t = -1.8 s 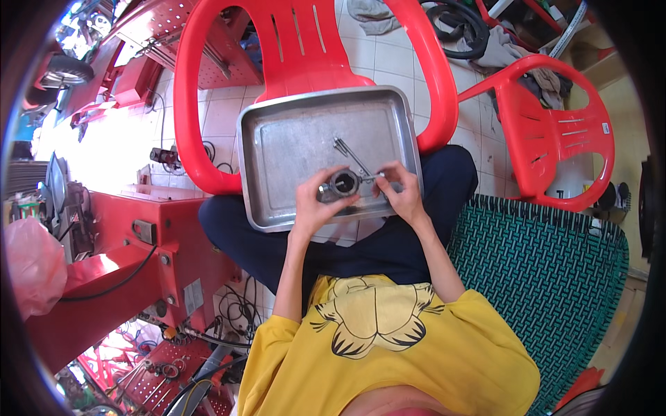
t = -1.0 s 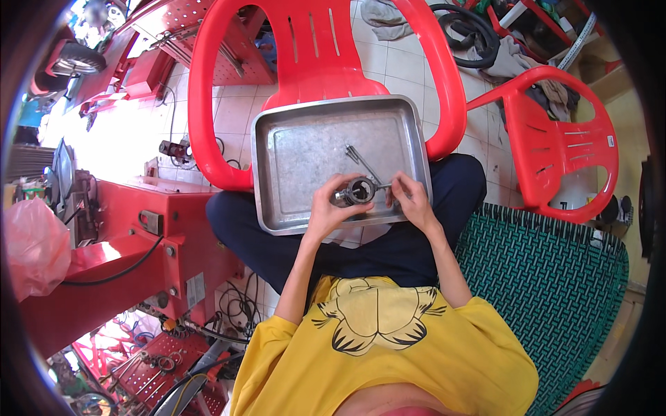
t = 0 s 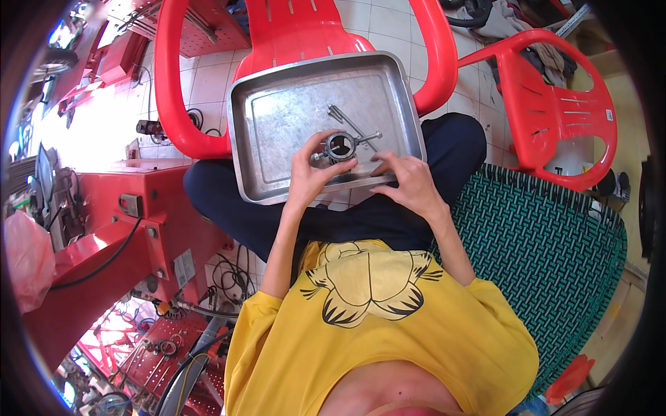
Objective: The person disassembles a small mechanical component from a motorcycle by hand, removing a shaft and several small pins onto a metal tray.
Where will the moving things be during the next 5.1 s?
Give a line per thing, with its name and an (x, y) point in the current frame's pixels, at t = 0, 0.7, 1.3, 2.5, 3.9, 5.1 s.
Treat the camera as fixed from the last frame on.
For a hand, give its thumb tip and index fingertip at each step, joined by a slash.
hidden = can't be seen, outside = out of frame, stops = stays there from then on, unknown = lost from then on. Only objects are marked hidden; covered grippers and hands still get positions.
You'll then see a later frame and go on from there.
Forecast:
silver hex-head bolt: (368, 138) (370, 134) (369, 142) (369, 152) stops
right hand: (375, 188)/(378, 158) (378, 182)/(385, 164) (376, 193)/(381, 172) (378, 150)/(377, 152) (374, 152)/(374, 147) (374, 154)/(373, 149)

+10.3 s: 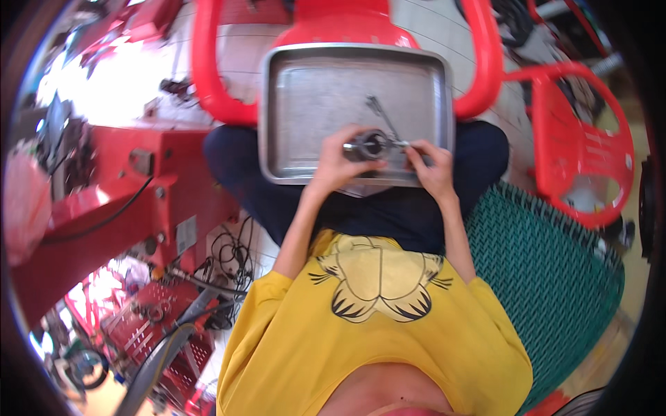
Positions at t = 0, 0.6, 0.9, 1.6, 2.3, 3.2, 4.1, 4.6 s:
silver hex-head bolt: (400, 144) (400, 151) (399, 150) (398, 150) (396, 150) (398, 151) (398, 154) (396, 157)

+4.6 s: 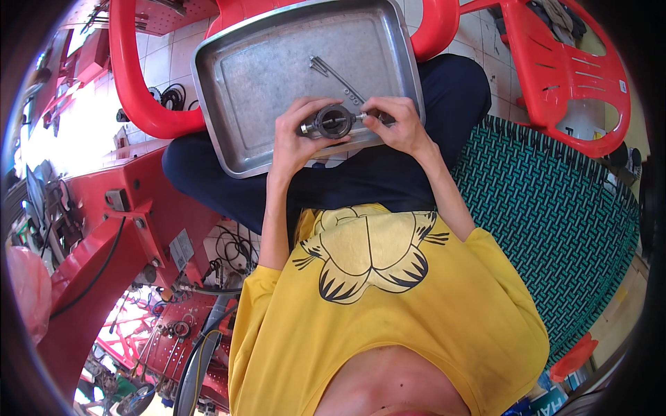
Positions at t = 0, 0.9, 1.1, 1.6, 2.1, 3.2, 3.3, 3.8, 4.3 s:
metal cage assembly with toothed ring: (331, 122) (322, 117) (310, 109) (304, 106) (286, 102) (265, 101) stops
silver hex-head bolt: (359, 116) (347, 102) (328, 92) (306, 81) (257, 81) (240, 87) (241, 87) (239, 87) (243, 83)
long threaded metal shaft: (340, 80) (340, 80) (340, 80) (335, 83) (340, 98) (329, 94) (330, 96) (334, 95) (333, 101)
left hand: (344, 137)/(337, 103) (336, 126)/(320, 100) (333, 118)/(308, 95) (323, 109)/(297, 91) (278, 95)/(266, 93) (241, 98)/(253, 95) (240, 99)/(250, 92) (244, 97)/(252, 92) (248, 96)/(251, 91)
right hand: (357, 121)/(364, 112) (361, 106)/(369, 87) (358, 103)/(365, 87) (362, 99)/(365, 89) (361, 99)/(365, 92) (362, 98)/(369, 92) (362, 99)/(368, 92) stops

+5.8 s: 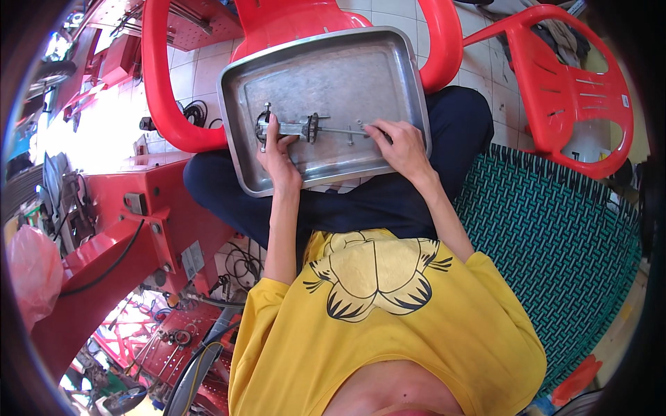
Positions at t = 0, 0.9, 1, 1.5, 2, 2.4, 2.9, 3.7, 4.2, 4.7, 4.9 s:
left hand: (272, 120)/(274, 117) (274, 120)/(274, 118) (274, 119)/(274, 119) (275, 120)/(274, 119) (276, 120)/(275, 118) (276, 121)/(275, 119) (275, 120)/(276, 118) (277, 122)/(280, 118) (284, 121)/(283, 117) stops

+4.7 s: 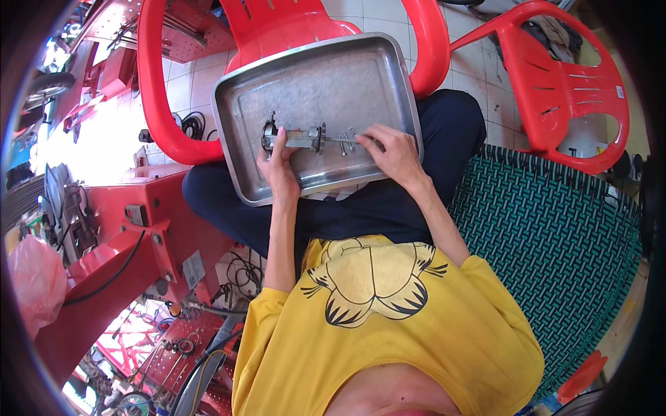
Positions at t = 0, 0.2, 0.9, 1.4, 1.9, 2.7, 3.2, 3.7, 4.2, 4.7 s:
metal cage assembly with toothed ring: (295, 138) (295, 140) (306, 145) (322, 150) (321, 149) stops
silver hex-head bolt: (273, 116) (270, 117) (281, 128) (316, 133) (312, 131) (305, 133) stops
long threaded metal shaft: (348, 140) (349, 140) (366, 136) (376, 135) (379, 137) (374, 142) stops
left hand: (280, 131)/(280, 127) (280, 134)/(276, 128) (302, 161)/(281, 128) (337, 170)/(294, 128) (338, 170)/(294, 128) (328, 171)/(287, 128) (319, 166)/(283, 127) (318, 165)/(284, 124) (316, 166)/(288, 123) (320, 161)/(288, 122)
right hand: (356, 143)/(363, 135) (358, 143)/(363, 135) (364, 137)/(368, 133) (369, 139)/(371, 131) (369, 141)/(371, 134) (368, 143)/(370, 137) (367, 145)/(370, 140) (366, 148)/(369, 139) (370, 143)/(370, 139) (369, 141)/(369, 139)

